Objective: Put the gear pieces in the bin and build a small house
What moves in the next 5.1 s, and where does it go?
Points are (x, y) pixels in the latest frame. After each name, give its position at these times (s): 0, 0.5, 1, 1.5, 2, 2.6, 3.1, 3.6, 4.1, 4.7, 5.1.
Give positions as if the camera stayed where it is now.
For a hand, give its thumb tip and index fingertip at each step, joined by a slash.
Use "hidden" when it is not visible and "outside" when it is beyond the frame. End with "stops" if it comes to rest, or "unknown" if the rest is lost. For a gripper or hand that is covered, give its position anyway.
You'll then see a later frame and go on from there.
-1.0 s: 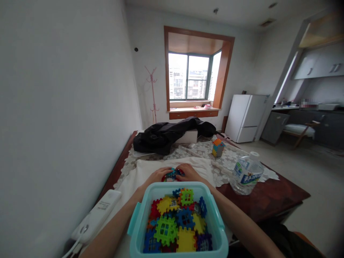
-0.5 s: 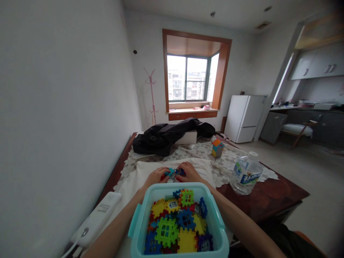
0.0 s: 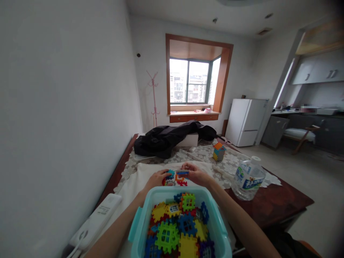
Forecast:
orange window gear piece: (179, 178) (180, 176) (181, 174) (181, 172) (180, 171) (182, 171) (184, 172) (187, 174) (191, 188) (198, 211) (204, 232)
red gear piece with cutouts: hidden (185, 175) (184, 174) (186, 173) (184, 173) hidden hidden (185, 167) (182, 181) (178, 203) (174, 223)
light blue arch gear piece: (183, 173) hidden hidden hidden hidden hidden hidden hidden hidden hidden (187, 213)
red gear piece: (184, 183) (184, 183) (184, 183) (184, 183) (184, 183) (184, 183) (184, 183) (184, 183) (184, 183) (184, 178) (184, 176)
left hand: (172, 185)/(173, 175) (170, 180)/(167, 173) (169, 179)/(170, 174) (168, 182)/(171, 176) (168, 182)/(171, 174) (167, 179)/(167, 178) (168, 181)/(170, 172) (170, 183)/(171, 176) (170, 189)/(171, 175) (172, 187)/(173, 178) (171, 183)/(172, 177)
right hand: (190, 174)/(183, 171) (180, 180)/(181, 174) (181, 178)/(180, 172) (182, 177)/(181, 172) (181, 178)/(178, 167) (185, 176)/(179, 168) (183, 176)/(180, 175) (186, 175)/(180, 171) (178, 181)/(176, 169) (179, 186)/(178, 177) (182, 181)/(179, 176)

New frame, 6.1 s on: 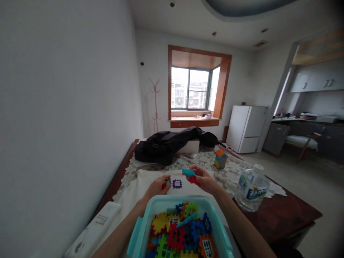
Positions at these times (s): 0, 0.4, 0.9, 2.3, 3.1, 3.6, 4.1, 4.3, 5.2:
small multicolored toy house: (220, 159) (220, 159) (220, 159) (220, 159) (204, 155) (179, 175) (174, 177) (174, 178) (178, 177)
purple window gear piece: (177, 183) (177, 183) (178, 181) (174, 183) (173, 187) (173, 191) stops
teal square gear piece: (189, 173) (167, 257) stops
red gear piece: (193, 180) (192, 216) stops
left hand: (169, 185)/(171, 177) (170, 185)/(171, 178) (169, 186)/(170, 178) (169, 184)/(171, 182) (168, 187)/(171, 184) (171, 185)/(171, 178) (172, 183)/(173, 173) (170, 182)/(172, 173) (170, 177)/(177, 169)
right hand: (196, 179)/(190, 171) (201, 176)/(187, 184) (180, 188)/(178, 179) (197, 164)/(200, 156) (205, 157)/(207, 155) (181, 180)/(181, 166) (175, 184)/(176, 169) (175, 185)/(175, 169) (176, 180)/(178, 169)

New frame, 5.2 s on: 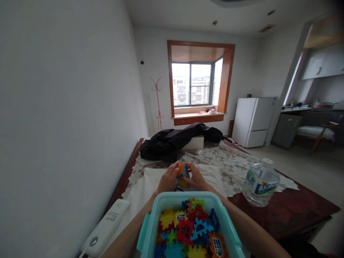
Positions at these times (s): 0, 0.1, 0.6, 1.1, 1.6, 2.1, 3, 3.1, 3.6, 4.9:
small multicolored toy house: (183, 174) (183, 173) (184, 174) (183, 173) (183, 171) (172, 162) (182, 166) (184, 168) hidden (183, 175)
purple window gear piece: (178, 189) (178, 189) (178, 189) (178, 189) (178, 189) (180, 187) (192, 165) (195, 162) (196, 159) (185, 167)
left hand: (175, 174)/(181, 166) (176, 173)/(183, 164) (180, 169)/(184, 164) (182, 163)/(180, 160) (187, 175)/(181, 161) (175, 165)/(167, 157) (184, 169)/(176, 159) (187, 172)/(178, 161) unknown
right hand: (181, 177)/(182, 166) (183, 176)/(184, 165) (183, 175)/(185, 164) (185, 176)/(185, 163) (189, 173)/(188, 162) (182, 193)/(179, 193) (194, 164)/(196, 163) (196, 161)/(198, 161) (196, 159)/(199, 161) (189, 172)/(183, 167)

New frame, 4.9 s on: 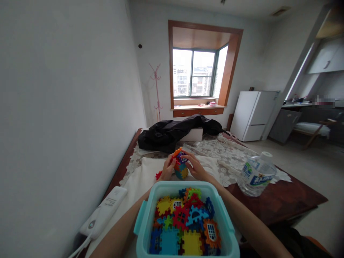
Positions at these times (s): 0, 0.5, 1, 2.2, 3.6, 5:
purple window gear piece: (183, 158) (182, 157) (183, 157) (183, 161) (187, 164) (184, 161)
left hand: (160, 186)/(162, 178) (172, 174)/(171, 165) (179, 158)/(178, 154) (184, 163)/(176, 158) (188, 167)/(179, 161) (185, 165)/(183, 156)
right hand: (186, 163)/(181, 158) (186, 162)/(181, 158) (185, 163)/(184, 157) (184, 165)/(182, 159) (189, 156)/(187, 150) (184, 163)/(186, 160)

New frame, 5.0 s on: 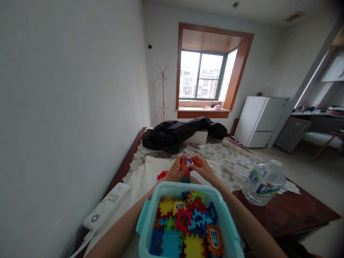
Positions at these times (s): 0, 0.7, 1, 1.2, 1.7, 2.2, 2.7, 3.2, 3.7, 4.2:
small multicolored toy house: (186, 171) (186, 171) (185, 171) (185, 171) (186, 171) (188, 168) (187, 165) (187, 161) stops
purple window gear piece: (189, 163) (187, 165) (185, 165) (186, 166) (187, 164) (188, 161) (187, 162) (184, 162) (184, 161) (182, 160)
left hand: (189, 167)/(187, 157) (186, 164)/(186, 161) (183, 161)/(184, 160) (182, 161)/(183, 161) (186, 162)/(187, 160) (188, 165)/(186, 157) (186, 165)/(184, 155) (187, 163)/(184, 162) (186, 162)/(185, 163) (186, 163)/(179, 157)

